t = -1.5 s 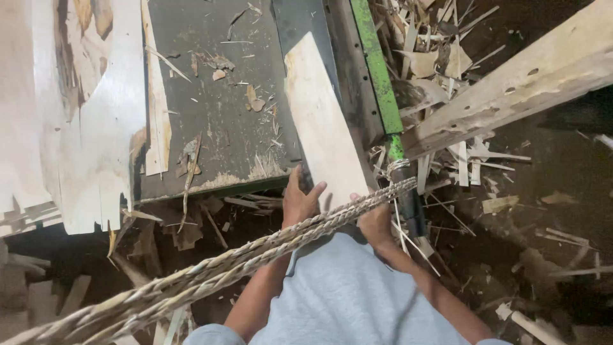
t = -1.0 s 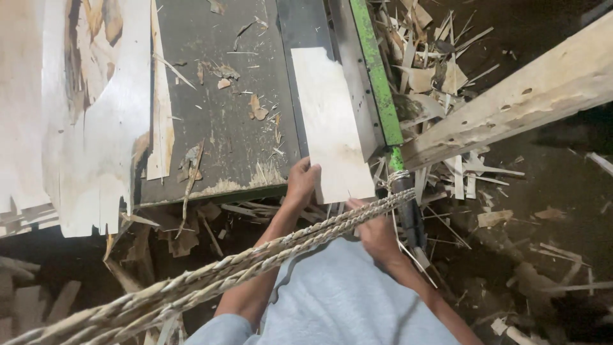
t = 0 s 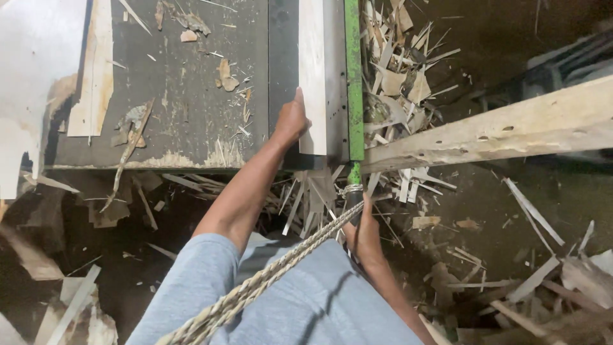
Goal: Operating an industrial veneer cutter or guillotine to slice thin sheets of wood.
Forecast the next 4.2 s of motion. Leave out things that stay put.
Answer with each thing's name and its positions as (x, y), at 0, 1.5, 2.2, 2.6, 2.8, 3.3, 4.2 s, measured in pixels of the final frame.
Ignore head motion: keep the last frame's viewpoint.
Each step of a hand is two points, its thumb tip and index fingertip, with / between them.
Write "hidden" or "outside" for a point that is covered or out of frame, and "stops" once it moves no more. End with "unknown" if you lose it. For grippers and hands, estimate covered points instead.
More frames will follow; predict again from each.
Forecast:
green guillotine blade arm with black handle: (354, 96) (351, 100) (366, 63) (367, 50) (380, 61) (372, 58) (372, 58)
narrow white veneer strip: hidden hidden (297, 113) outside hidden hidden hidden
left hand: (309, 120)/(296, 88) (306, 118)/(300, 87) (288, 171)/(284, 164) outside (43, 133)/(8, 131) (313, 172)/(309, 156) (278, 178)/(274, 170)
right hand: (345, 219)/(361, 191) (343, 214)/(352, 191) (353, 215)/(375, 193) (364, 200)/(383, 190) (368, 202)/(387, 188) (366, 204)/(345, 196) (320, 134)/(312, 138)

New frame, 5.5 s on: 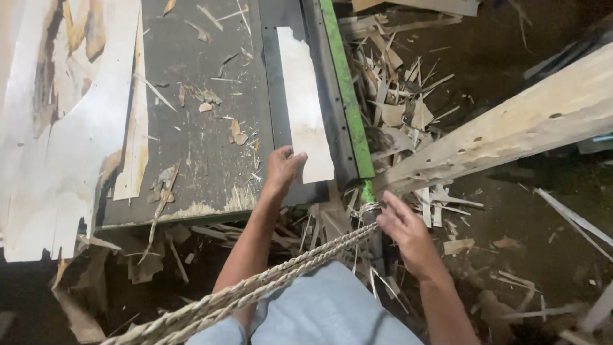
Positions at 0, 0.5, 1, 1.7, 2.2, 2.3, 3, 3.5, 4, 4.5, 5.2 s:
green guillotine blade arm with black handle: (349, 101) (347, 115) (342, 125) (341, 130) (350, 131) (338, 134) (339, 120) (344, 125) (348, 131) (335, 132) (343, 122)
long pale veneer strip with notched corner: (304, 105) (306, 112) (305, 112) (304, 114) (309, 117) (308, 115) (284, 129) (262, 131) (265, 130) (253, 156) (227, 152)
left hand: (304, 155)/(303, 151) (307, 157)/(299, 158) (305, 155)/(300, 154) (301, 155)/(300, 155) (306, 156)/(304, 156) (306, 159)/(305, 159) (266, 176)/(264, 168) (198, 138)/(200, 135) (207, 127)/(207, 125) (206, 172)/(201, 169) (255, 161)/(238, 146)
right hand: (383, 215)/(392, 191) (354, 238)/(363, 212) (350, 240)/(358, 215) (351, 237)/(362, 211) (357, 236)/(366, 218) (349, 236)/(352, 230) (346, 232)/(354, 218) (351, 227)/(359, 212) (355, 236)/(369, 219) (337, 230)/(348, 226) (361, 225)/(353, 215)

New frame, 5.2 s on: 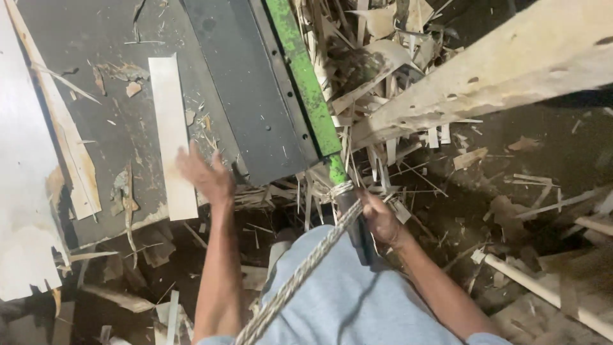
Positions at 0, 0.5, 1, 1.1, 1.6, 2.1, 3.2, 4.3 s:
green guillotine blade arm with black handle: (305, 81) (302, 66) stops
long pale veneer strip with notched corner: (172, 137) (172, 137) (172, 137) (172, 137) (172, 137) (162, 163) (12, 331) (12, 331)
wide veneer sheet with dark knot: (369, 65) (362, 67) (374, 45) (375, 23) outside (91, 95) (118, 92) (113, 216)
left hand: (218, 152)/(190, 141) (248, 144)/(228, 136) (250, 143)/(231, 134) (249, 141)/(231, 132) (247, 155)/(223, 146) (193, 203)/(172, 207) (177, 139)/(197, 131) (174, 224)/(183, 226)
right hand: (358, 206)/(347, 189) (353, 121)/(351, 121) (359, 68)/(360, 68) (359, 56)/(362, 43) (352, 72)/(347, 38) (299, 141)/(299, 112) (236, 221)/(231, 204) (279, 208)/(274, 212)

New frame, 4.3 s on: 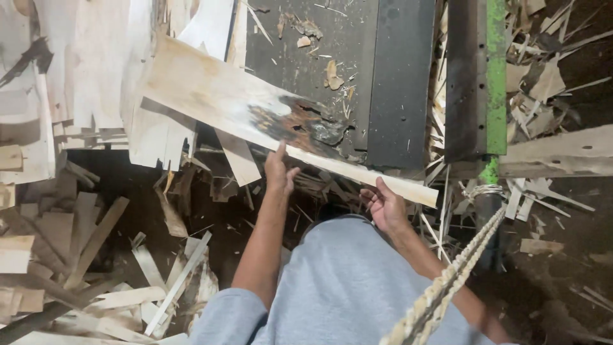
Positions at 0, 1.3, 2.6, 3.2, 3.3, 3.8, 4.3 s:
green guillotine blade arm with black handle: (495, 86) (495, 86) (484, 83) (472, 98) (465, 97) (514, 76) (493, 80)
wide veneer sheet with dark knot: (244, 107) (159, 107) (288, 123) (352, 89) (356, 86) (367, 84) (359, 83)
left hand: (283, 143)/(285, 150) (170, 135)/(183, 119) (240, 198)/(239, 191) (315, 111)/(313, 111) (322, 107)/(321, 108) (327, 106)/(326, 108) (331, 103)/(330, 106)
right hand: (382, 178)/(373, 180) (392, 208)/(380, 200) (518, 207)/(457, 191) (438, 227)/(455, 208) (431, 223)/(454, 205) (492, 227)/(520, 197) (453, 221)/(468, 208)

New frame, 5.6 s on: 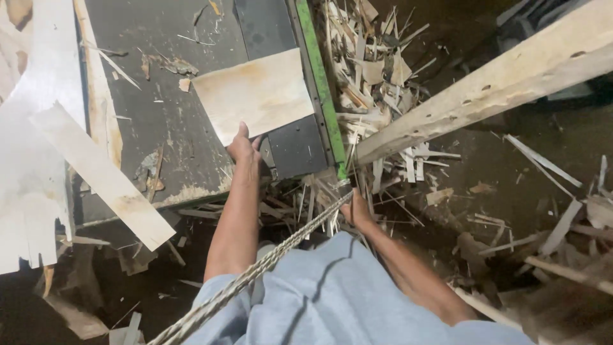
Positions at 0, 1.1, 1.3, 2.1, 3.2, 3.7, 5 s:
green guillotine blade arm with black handle: (323, 91) (341, 78) (343, 79) (345, 83) (345, 90) (339, 90) (328, 89)
wide veneer sheet with dark knot: (255, 96) (241, 121) (260, 121) (288, 109) (269, 105) (273, 100) (224, 115)
left hand: (244, 127)/(244, 130) (203, 146)/(195, 138) (239, 153)/(235, 149) (275, 140)/(276, 143) (284, 145)/(235, 130) (274, 133)/(239, 114) (233, 150)/(193, 138)
right hand: (345, 204)/(354, 196) (359, 200)/(372, 195) (358, 201)/(371, 195) (360, 201)/(367, 188) (357, 202)/(366, 195) (355, 203)/(364, 193) (348, 204)/(356, 193)

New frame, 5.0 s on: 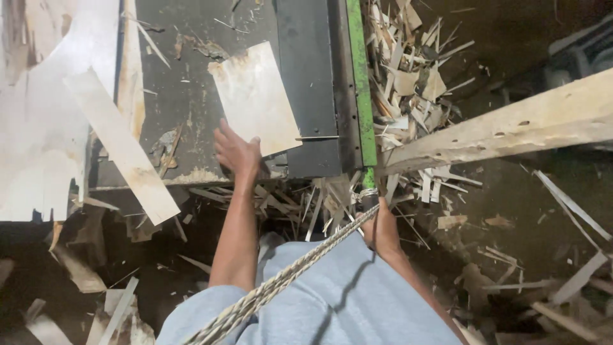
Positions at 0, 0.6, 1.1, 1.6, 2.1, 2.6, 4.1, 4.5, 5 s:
green guillotine blade arm with black handle: (362, 94) (367, 76) (376, 43) (376, 43) (376, 43) (376, 43) (375, 69) (360, 80) (343, 92)
wide veneer sheet with dark knot: (255, 101) (252, 100) (251, 92) (257, 99) (251, 97) (262, 91) (323, 116) (317, 99) (311, 93)
left hand: (257, 137)/(221, 118) (295, 139)/(297, 131) (301, 142)/(299, 128) (301, 131)/(275, 107) (290, 123)/(270, 93) (271, 147)/(275, 112) (309, 145)/(301, 129) (307, 126)/(295, 97) (305, 118)/(297, 91)
right hand: (358, 214)/(369, 204) (365, 208)/(376, 194) (376, 194)/(373, 179) (320, 183)/(335, 155) (342, 210)/(344, 204) (330, 216)/(331, 210) (396, 175)/(386, 166) (362, 213)/(381, 175) (347, 215)/(363, 186)

